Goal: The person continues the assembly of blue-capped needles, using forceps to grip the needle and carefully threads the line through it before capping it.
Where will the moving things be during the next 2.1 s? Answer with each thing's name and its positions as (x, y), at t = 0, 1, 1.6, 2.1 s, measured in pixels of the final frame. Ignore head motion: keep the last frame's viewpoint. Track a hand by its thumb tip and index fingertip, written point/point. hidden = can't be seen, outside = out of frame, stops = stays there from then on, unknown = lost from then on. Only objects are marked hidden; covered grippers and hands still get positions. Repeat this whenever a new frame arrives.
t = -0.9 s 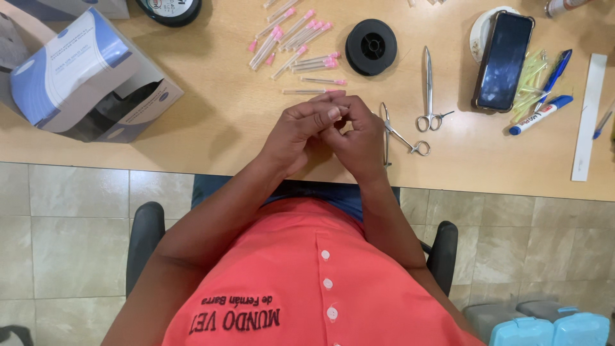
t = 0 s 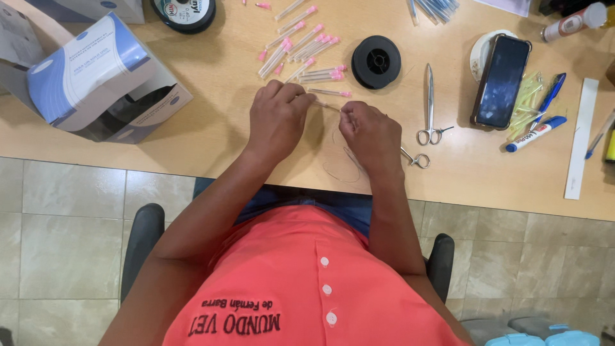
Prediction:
uncapped needle with pink hub: (325, 104) (326, 99) (341, 115) (338, 115)
left hand: (307, 101)/(312, 100) (332, 110)/(332, 108) (340, 123)/(341, 117) (336, 128)/(336, 121)
right hand: (344, 111)/(347, 110) (366, 116)/(355, 114) (342, 129)/(337, 126) (350, 123)/(347, 122)

